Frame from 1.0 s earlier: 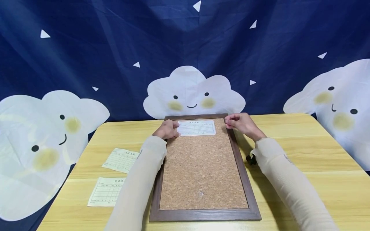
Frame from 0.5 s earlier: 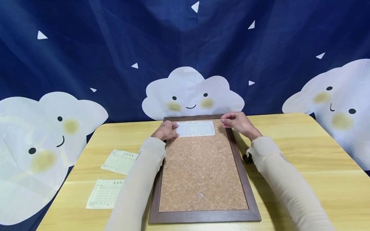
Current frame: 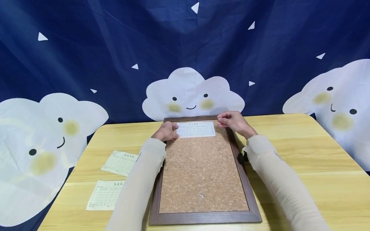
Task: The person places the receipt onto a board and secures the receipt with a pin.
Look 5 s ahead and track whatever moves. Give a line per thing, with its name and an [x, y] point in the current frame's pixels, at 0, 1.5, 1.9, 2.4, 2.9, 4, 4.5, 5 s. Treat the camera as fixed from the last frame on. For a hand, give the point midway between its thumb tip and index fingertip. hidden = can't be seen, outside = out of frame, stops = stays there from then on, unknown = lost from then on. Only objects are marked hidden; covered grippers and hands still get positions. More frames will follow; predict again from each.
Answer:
small metal thumbtack: [217, 118] [207, 117] [206, 117] [202, 116] [200, 116] [195, 118] [195, 119] [195, 121]
right hand: [218, 120] [207, 118] [206, 117] [202, 116] [199, 116] [194, 119] [195, 120] [195, 122]

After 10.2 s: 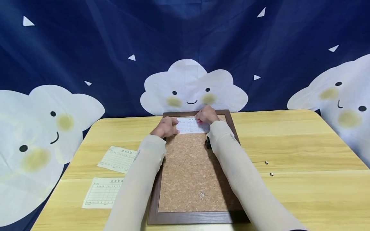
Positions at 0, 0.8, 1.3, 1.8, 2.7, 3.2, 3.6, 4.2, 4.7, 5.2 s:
left hand: [177, 127] [177, 127] [177, 127] [177, 127] [177, 127] [176, 125] [176, 124] [174, 126] [165, 129] [157, 134]
right hand: [196, 119] [196, 119] [197, 120] [197, 120] [197, 119] [201, 118] [204, 118] [209, 123] [216, 129] [223, 133]

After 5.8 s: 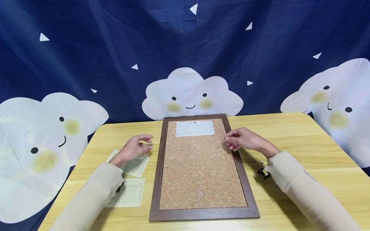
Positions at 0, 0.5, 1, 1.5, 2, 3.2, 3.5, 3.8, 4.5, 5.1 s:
pale yellow paper receipt: [131, 165] [131, 165] [131, 165] [131, 165] [131, 165] [128, 162] [127, 161] [127, 159] [126, 160] [127, 153]
left hand: [151, 143] [144, 146] [133, 150] [126, 154] [117, 157] [110, 159] [110, 159] [109, 158] [109, 155] [108, 149]
right hand: [225, 140] [228, 145] [232, 151] [235, 154] [237, 157] stops

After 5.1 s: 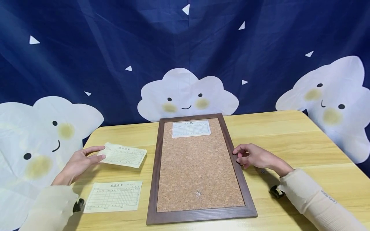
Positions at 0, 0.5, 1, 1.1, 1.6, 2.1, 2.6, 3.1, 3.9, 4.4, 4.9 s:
pale yellow paper receipt: [123, 155] [124, 152] [129, 150] [130, 149] [134, 148] [138, 146] [142, 144] [144, 144] [151, 141] [156, 140] [161, 140]
left hand: [103, 152] [105, 149] [110, 147] [110, 147] [115, 145] [118, 143] [122, 142] [125, 142] [131, 139] [136, 138] [140, 139]
right hand: [235, 159] [233, 155] [227, 150] [226, 150] [223, 147] [214, 145] [210, 144] [205, 144] [197, 143] [192, 144] [187, 142]

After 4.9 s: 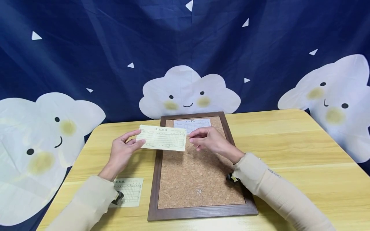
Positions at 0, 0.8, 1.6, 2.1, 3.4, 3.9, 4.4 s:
pale yellow paper receipt: [162, 138] [169, 139] [178, 138] [185, 138] [194, 139] stops
left hand: [142, 136] [148, 136] [156, 138] [163, 139] [172, 140] [173, 141] [173, 143]
right hand: [188, 140] [188, 140] [198, 138] [205, 137] [213, 138] stops

